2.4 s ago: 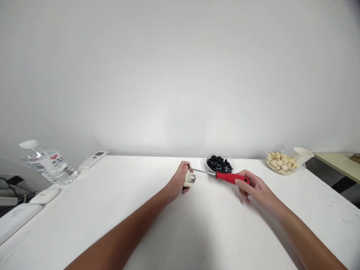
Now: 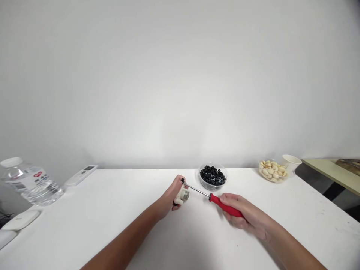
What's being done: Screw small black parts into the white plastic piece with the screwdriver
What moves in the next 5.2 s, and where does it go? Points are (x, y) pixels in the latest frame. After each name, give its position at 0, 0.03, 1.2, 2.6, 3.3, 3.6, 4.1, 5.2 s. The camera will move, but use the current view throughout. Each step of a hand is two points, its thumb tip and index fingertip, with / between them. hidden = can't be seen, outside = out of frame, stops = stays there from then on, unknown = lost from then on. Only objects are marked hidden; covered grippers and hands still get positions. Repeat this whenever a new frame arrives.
white plastic piece: (182, 195) (182, 195) (183, 195) (195, 204) (203, 198) (204, 199) (206, 201) (207, 197)
left hand: (186, 185)/(186, 186) (187, 188)/(186, 187) (186, 195)/(186, 193) (201, 218)/(201, 194) (202, 213)/(201, 190) (195, 199)/(196, 196) (196, 200)/(195, 201) (196, 192)/(191, 201)
right hand: (220, 199)/(226, 208) (220, 202)/(224, 207) (215, 204)/(216, 202) (214, 205)/(212, 198) (216, 203)/(215, 202) (217, 202)/(215, 200) (217, 199)/(217, 198) (221, 197)/(216, 197)

